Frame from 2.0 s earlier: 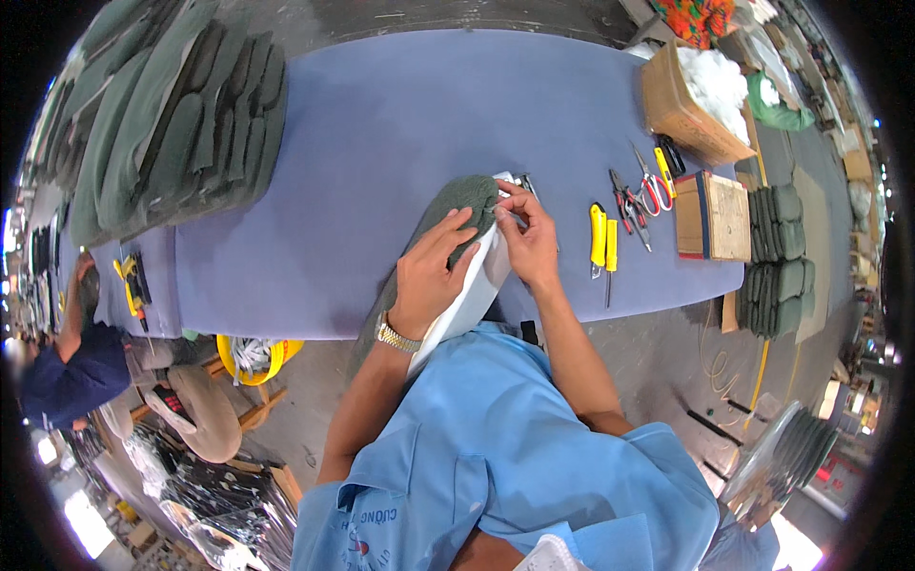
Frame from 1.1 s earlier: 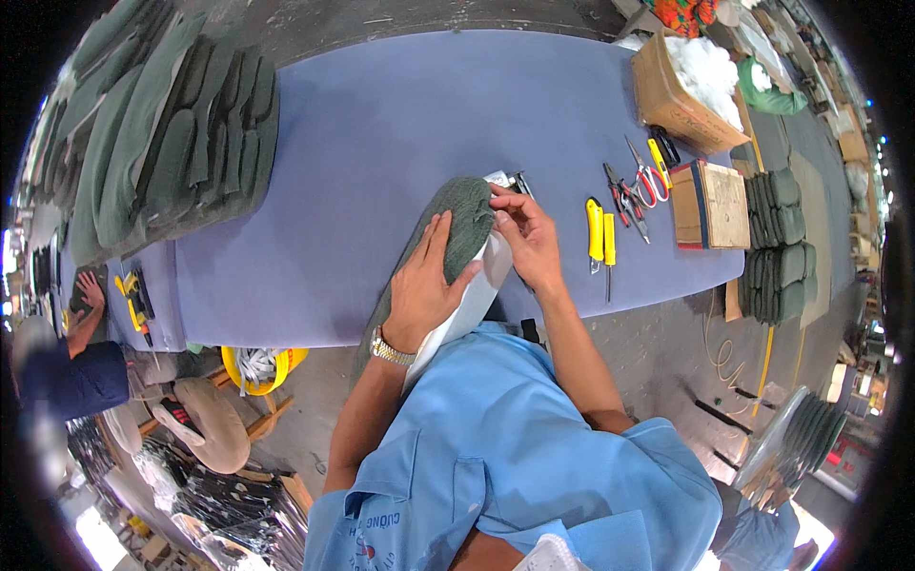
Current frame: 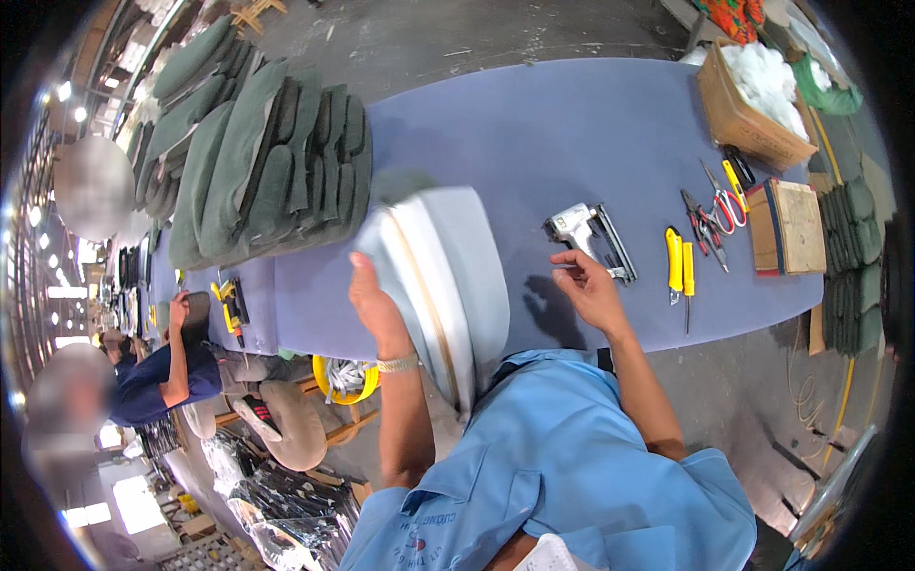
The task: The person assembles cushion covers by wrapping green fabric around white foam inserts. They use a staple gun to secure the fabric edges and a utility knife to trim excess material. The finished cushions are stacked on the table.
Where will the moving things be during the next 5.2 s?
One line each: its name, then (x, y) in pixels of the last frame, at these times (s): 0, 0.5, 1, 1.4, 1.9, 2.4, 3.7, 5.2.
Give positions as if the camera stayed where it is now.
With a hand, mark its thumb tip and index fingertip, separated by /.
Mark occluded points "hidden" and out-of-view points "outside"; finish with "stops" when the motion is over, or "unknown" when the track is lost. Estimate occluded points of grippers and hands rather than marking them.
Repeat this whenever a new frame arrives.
green fabric cushion with white foam insert: (433, 285) (384, 233) (376, 268) (411, 281) (444, 258) (431, 249) (445, 247) (405, 268)
left hand: (358, 256)/(379, 244) (344, 279)/(347, 259) (279, 315)/(290, 300) (376, 363)/(371, 351) (448, 334)/(426, 325) (438, 335)/(410, 320) (432, 346)/(415, 321) (424, 339)/(396, 317)
right hand: (554, 278)/(552, 261) (476, 280)/(471, 215) (485, 268)/(474, 234) (479, 220)/(453, 200) (458, 290)/(436, 269) (416, 327)/(426, 318) (424, 345)/(427, 336) (404, 329)/(424, 329)

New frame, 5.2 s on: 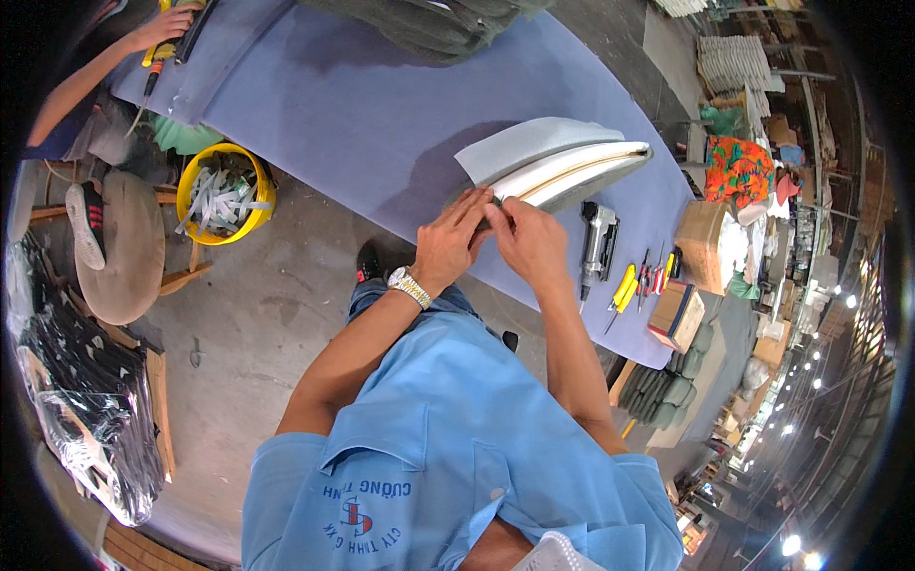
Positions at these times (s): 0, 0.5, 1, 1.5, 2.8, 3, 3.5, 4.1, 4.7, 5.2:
green fabric cushion with white foam insert: (558, 166) (560, 161) (560, 156) (560, 164) (558, 177) (563, 185) (563, 183) (558, 192) (562, 177) (560, 189)
silver pneumatic staple gun: (598, 243) (598, 243) (598, 243) (598, 243) (592, 239) (617, 264) (533, 267) (523, 276) (517, 261) (520, 271)
left hand: (485, 229)/(491, 191) (473, 217)/(479, 183) (465, 207)/(478, 176) (460, 219)/(476, 185) (480, 223)/(473, 187) (489, 234)/(482, 192) (480, 236)/(492, 189) (479, 258)/(492, 201) (473, 235)/(488, 185) (467, 249)/(488, 196)
right hand: (492, 209)/(511, 222) (501, 195)/(489, 215) (484, 194)/(476, 213) (480, 204)/(477, 229) (587, 247)/(604, 233) (621, 258)/(618, 256) (510, 283)/(517, 270) (508, 298)/(513, 270) (494, 277)/(500, 259) (495, 288)/(503, 269)

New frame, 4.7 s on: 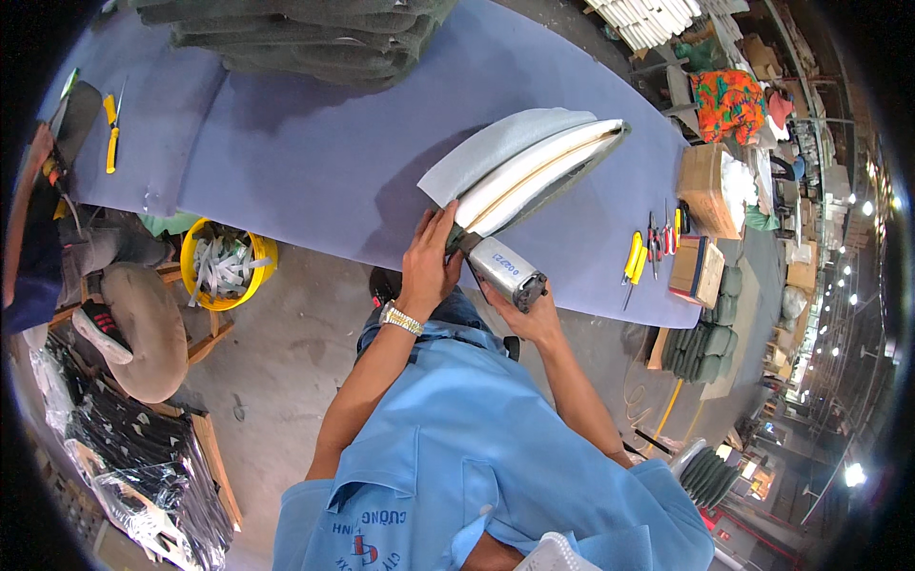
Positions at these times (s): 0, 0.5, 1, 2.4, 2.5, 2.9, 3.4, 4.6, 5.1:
green fabric cushion with white foam insert: (529, 171) (531, 184) (529, 180) (625, 142) (625, 145) (654, 164) (662, 190) (637, 189) (638, 193)
silver pneumatic staple gun: (502, 271) (506, 279) (571, 278) (623, 261) stops
yellow utility knife: (632, 256) (632, 256) (632, 256) (669, 209) (687, 210) (721, 203) (716, 72) (699, 52) (696, 54)
left hand: (455, 252)/(454, 201) (453, 268)/(456, 212) (463, 251)/(449, 212) (615, 79)/(609, 29) (608, 91)/(614, 45) (633, 125)/(653, 110) (654, 161)/(663, 156) (661, 147)/(645, 154) (662, 151)/(642, 157)
right hand: (483, 291)/(487, 271) (486, 302)/(491, 280) (561, 291)/(571, 261) (647, 213)/(644, 199) (666, 218)/(659, 201) (696, 198)/(696, 165) (645, 60)/(632, 34) (638, 45)/(628, 31) (633, 43)/(629, 28)

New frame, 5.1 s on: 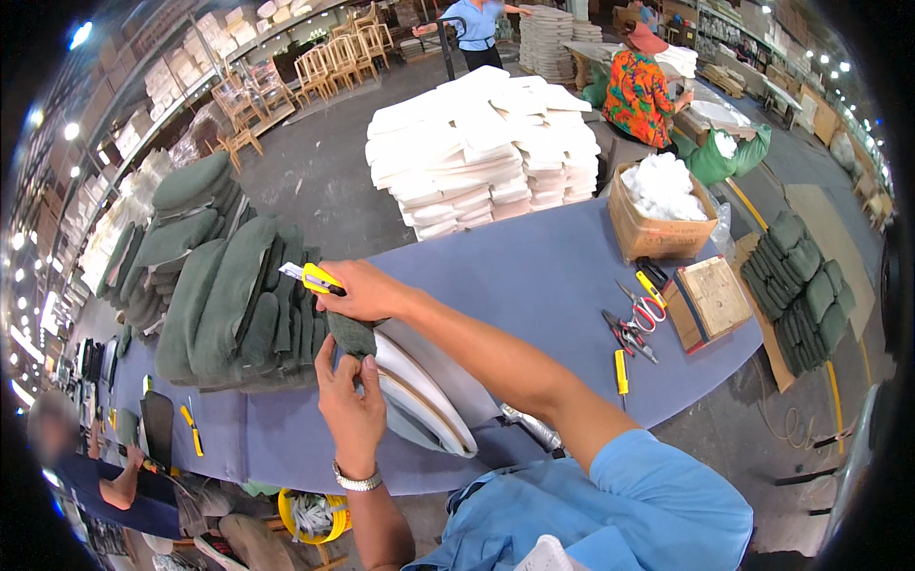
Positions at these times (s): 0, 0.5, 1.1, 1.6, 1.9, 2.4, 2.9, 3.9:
green fabric cushion with white foam insert: (415, 385) (378, 387) (366, 384) (368, 381) (369, 380) (367, 381) (373, 374) (416, 370)
yellow utility knife: (317, 280) (375, 340) (361, 394) (364, 388) (364, 386) (364, 386) (375, 378) (464, 361)
left hand: (369, 359)/(361, 376) (345, 382)/(342, 387) (338, 387)/(335, 398) (347, 383)/(342, 394) (346, 383)/(341, 393) (342, 378)/(336, 393) (340, 377)/(336, 392) (363, 370)/(367, 380)
right hand: (318, 303)/(321, 287) (368, 344)/(373, 332) (376, 407)/(380, 389) (381, 400)/(386, 383) (380, 398)/(388, 383) (380, 397)/(387, 382) (391, 392)/(396, 376) (448, 340)/(444, 339)

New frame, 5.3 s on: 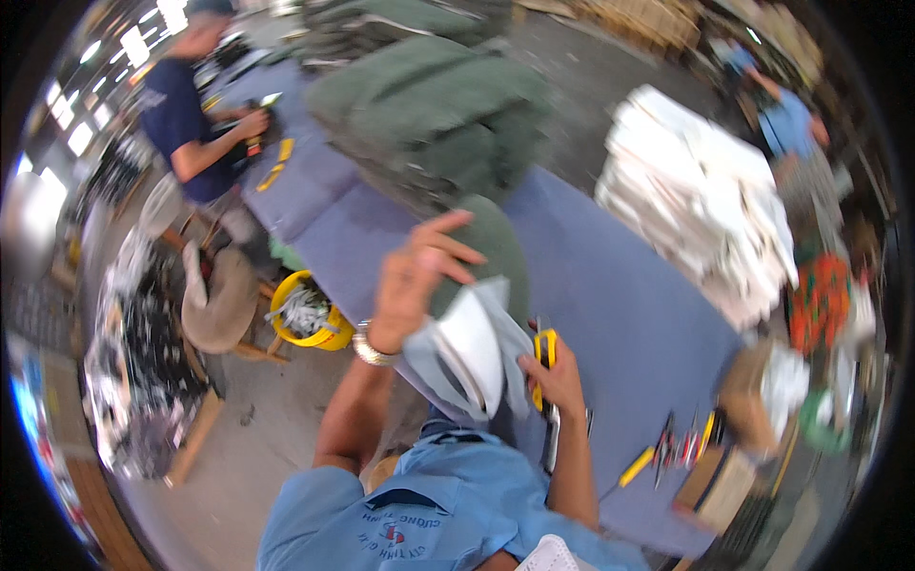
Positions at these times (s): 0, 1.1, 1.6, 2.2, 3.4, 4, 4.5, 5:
green fabric cushion with white foam insert: (472, 317) (429, 375) (482, 402) (495, 394) (486, 393) (483, 395) (487, 377) (489, 361)
yellow utility knife: (543, 364) (622, 420) stops
left hand: (428, 254)/(466, 281) (267, 377)/(297, 379) (355, 417)/(363, 433) (545, 396)/(567, 356) (541, 398)/(569, 360) (536, 391)/(559, 364) (537, 353)/(550, 335) (543, 326)/(549, 325)
right hand: (520, 358)/(531, 329) (515, 377)/(520, 385) (571, 383)/(568, 394) (561, 387)/(567, 385) (570, 374)/(568, 384) (561, 374)/(556, 382) (560, 338)/(553, 347) (560, 336)/(549, 343)

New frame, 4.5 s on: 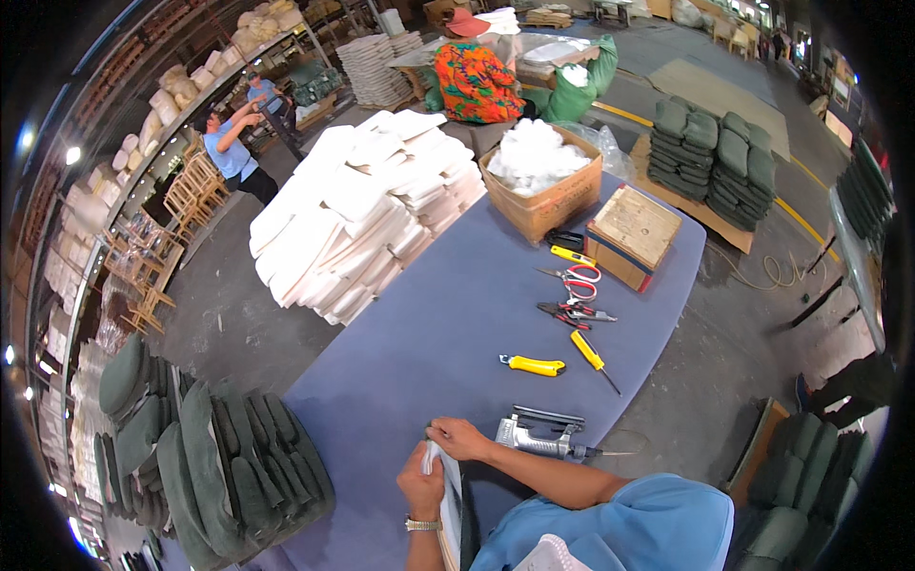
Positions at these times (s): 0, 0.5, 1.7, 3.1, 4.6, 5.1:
left hand: (437, 458)/(422, 443) (415, 444)/(417, 437) (424, 454)/(429, 436) (433, 447)/(432, 437) (438, 451)/(441, 423) (438, 448)/(445, 416)
right hand: (427, 433)/(438, 437) (426, 431)/(436, 437) (438, 430)/(450, 436) (438, 429)/(451, 436) stops

